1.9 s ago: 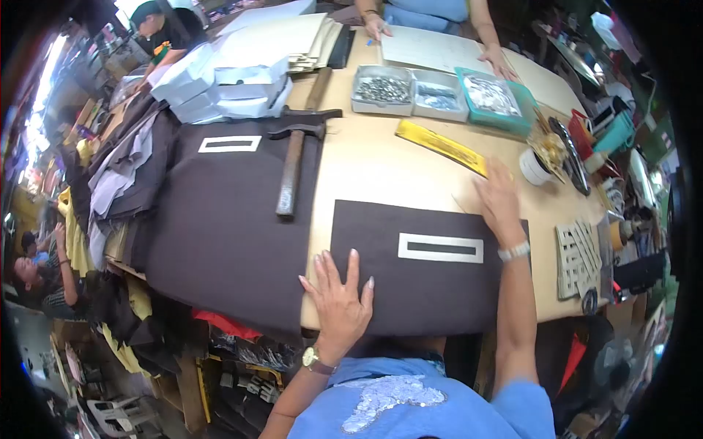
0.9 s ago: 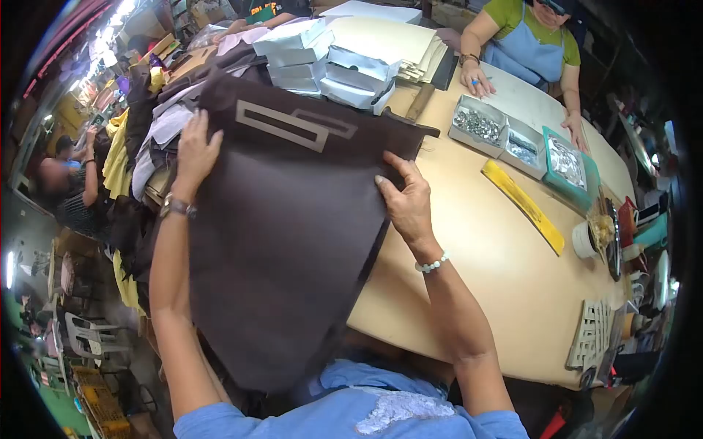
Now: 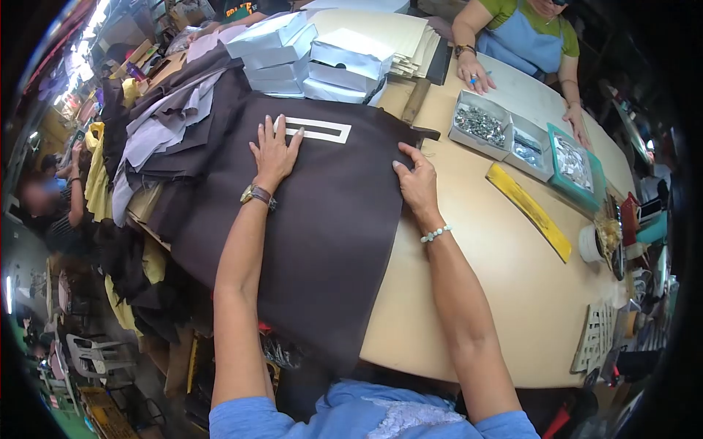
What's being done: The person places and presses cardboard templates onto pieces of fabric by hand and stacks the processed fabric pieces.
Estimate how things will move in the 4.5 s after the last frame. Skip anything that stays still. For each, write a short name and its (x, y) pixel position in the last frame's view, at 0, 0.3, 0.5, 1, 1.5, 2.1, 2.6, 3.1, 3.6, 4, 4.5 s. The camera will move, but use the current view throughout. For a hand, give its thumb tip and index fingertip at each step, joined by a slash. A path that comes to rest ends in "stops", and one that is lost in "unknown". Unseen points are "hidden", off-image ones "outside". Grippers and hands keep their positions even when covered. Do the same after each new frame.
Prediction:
wooden-handled hammer: hidden hidden hidden hidden (407, 130) (441, 164) (338, 184) (376, 172) stops
dark brown fabric piece: (531, 428) (531, 428) (531, 428) (531, 428) (531, 428) (531, 428) (531, 428) (531, 428) (531, 428) (531, 428) (548, 420)
right hand: (395, 163)/(400, 147) (396, 160)/(398, 146) (398, 162)/(398, 147) (406, 159)/(407, 144) (403, 165)/(423, 137) (447, 143)/(468, 133) (337, 168)/(349, 139) (382, 145)/(404, 130) (493, 353)/(522, 335) (533, 397)/(544, 399) (562, 427)/(562, 413)

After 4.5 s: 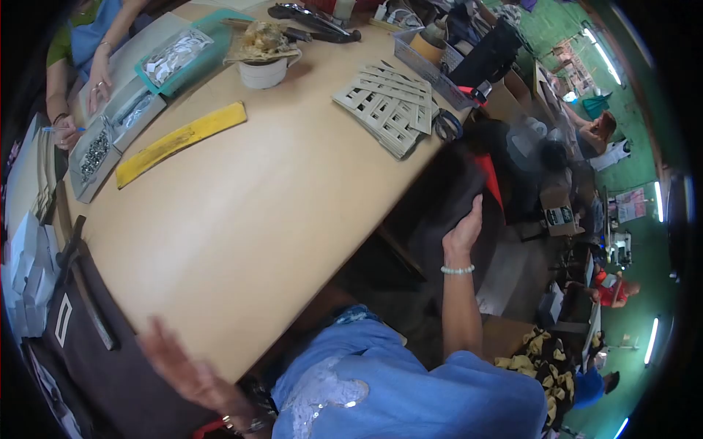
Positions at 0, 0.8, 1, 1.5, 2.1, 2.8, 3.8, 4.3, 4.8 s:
yellow guide strip: (179, 140) (179, 140) (179, 140) (175, 141) (213, 251) (230, 245) (226, 238) stops
dark brown fabric piece: (453, 209) (236, 265) (246, 264) (252, 265) (260, 280) (274, 282) stops
left hand: (200, 357)/(138, 331) (186, 348)/(135, 350) (297, 321)/(239, 280) (298, 330)/(267, 280) (311, 335)/(270, 291) (215, 319)/(166, 308) (205, 315)/(177, 303) stops
right hand: (479, 193)/(461, 183) (277, 248)/(277, 204) (302, 249)/(301, 202) (167, 152)/(169, 128) (227, 224)/(218, 201) (298, 201)/(301, 172) (295, 210)/(292, 186) stops

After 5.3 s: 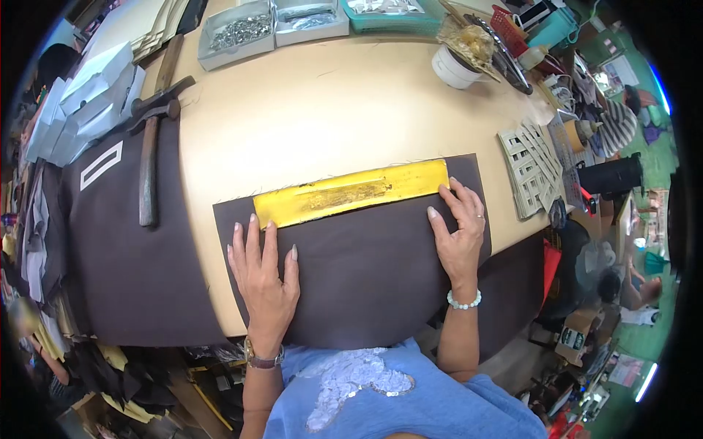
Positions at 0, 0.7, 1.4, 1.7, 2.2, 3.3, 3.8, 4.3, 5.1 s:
slotted cardboard template: hidden hidden hidden hidden hidden (552, 162) (552, 162) (445, 178) (362, 228)
left hand: (288, 255)/(270, 224) (283, 249)/(273, 219) (307, 244)/(294, 211) (307, 245)/(306, 211) (303, 244)/(305, 211) (297, 238)/(305, 210) (297, 238)/(307, 210) (288, 216)/(300, 210) (298, 236)/(299, 208)
right hand: (432, 212)/(442, 189) (425, 204)/(437, 180) (415, 209)/(429, 180) (416, 210)/(430, 180) (415, 208)/(429, 180) (555, 189)/(561, 175) (560, 175)/(560, 172) (498, 190)/(493, 161) (416, 209)/(413, 195)

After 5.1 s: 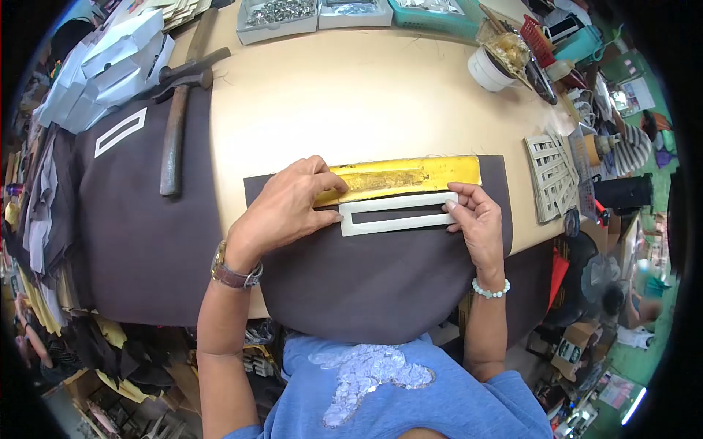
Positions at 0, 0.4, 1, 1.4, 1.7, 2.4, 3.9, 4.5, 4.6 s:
yellow guide strip: (387, 179) (387, 179) (387, 179) (387, 179) (387, 179) (387, 179) (383, 70) (390, 71) (390, 71)
dark brown fabric piece: (379, 255) (379, 255) (379, 255) (379, 255) (379, 255) (379, 255) (379, 255) (244, 288) (177, 319)
slotted cardboard template: (399, 214) (398, 212) (396, 212) (396, 212) (396, 214) (400, 215) (389, 214) (210, 279) (124, 345)
left hand: (335, 217)/(338, 189) (335, 217)/(337, 189) (335, 218)/(339, 189) (337, 217)/(339, 190) (338, 232)/(348, 221) (317, 245)/(350, 224) (307, 257)/(277, 228) (162, 359)/(114, 344) (112, 404)/(78, 400)
right hand: (450, 202)/(447, 187) (456, 206)/(464, 183) (453, 208)/(465, 189) (452, 208)/(460, 195) (452, 211)/(456, 204) (441, 224)/(446, 187) (415, 96)/(411, 71) (420, 186)/(436, 193) (294, 192)/(320, 195)

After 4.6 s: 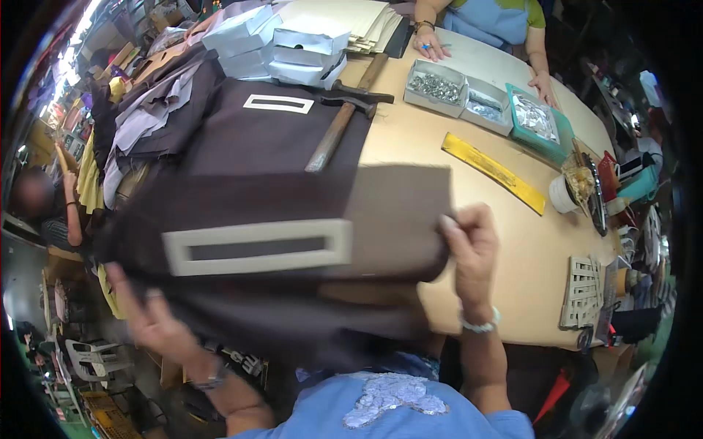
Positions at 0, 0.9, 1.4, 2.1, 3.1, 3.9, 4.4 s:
wooden-handled hammer: (335, 130) hidden hidden (349, 109) (332, 142) stops
dark brown fabric piece: (286, 263) (264, 189) (267, 179) (255, 181) (271, 187) stops
slotted cardboard template: (259, 247) (275, 102) stops
dark brown fabric piece: (528, 385) (528, 385) (528, 385) (528, 385) (528, 385) (528, 385) (556, 368)
left hand: (149, 291)/(111, 261) (233, 102)/(213, 88) (246, 98)/(228, 87) (306, 107)/(286, 90) (312, 107)/(285, 91) (290, 94)/(285, 73) (481, 346)/(497, 281)
right hand: (444, 219)/(459, 226) (350, 127)/(362, 112) (348, 124)/(361, 112) (344, 114)/(368, 93) (329, 117)/(347, 104) (523, 359)/(532, 359) (575, 377)/(575, 357)

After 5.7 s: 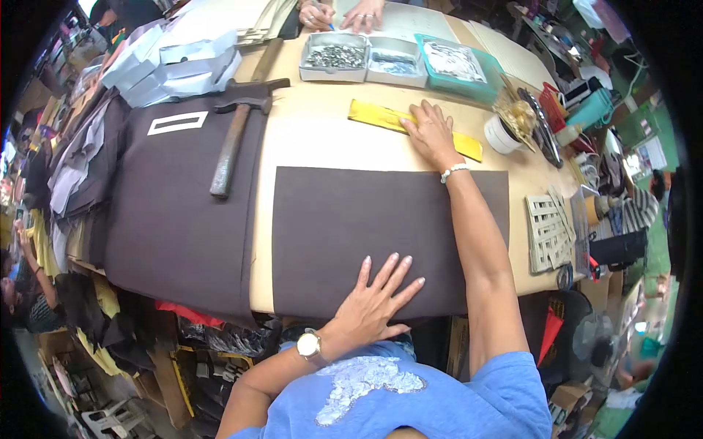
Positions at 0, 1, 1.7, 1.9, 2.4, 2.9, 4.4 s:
yellow guide strip: (415, 127) (378, 269) (395, 238) (395, 238) (395, 238) (394, 245) (391, 209)
dark brown fabric piece: (379, 236) (382, 239) (383, 250) (384, 253) (392, 260) (379, 259) (379, 259)
left hand: (407, 330)/(422, 280) (405, 336)/(413, 294) (386, 303)/(376, 254) (387, 303)/(379, 256) (385, 304)/(379, 258) (344, 266)/(324, 222) (327, 241)/(321, 217)
right hand: (404, 122)/(413, 110) (359, 252)/(351, 232) (471, 294)/(490, 276) (484, 311)/(499, 307) (504, 302)/(499, 299) (477, 267)/(487, 257) (460, 231)/(466, 219)

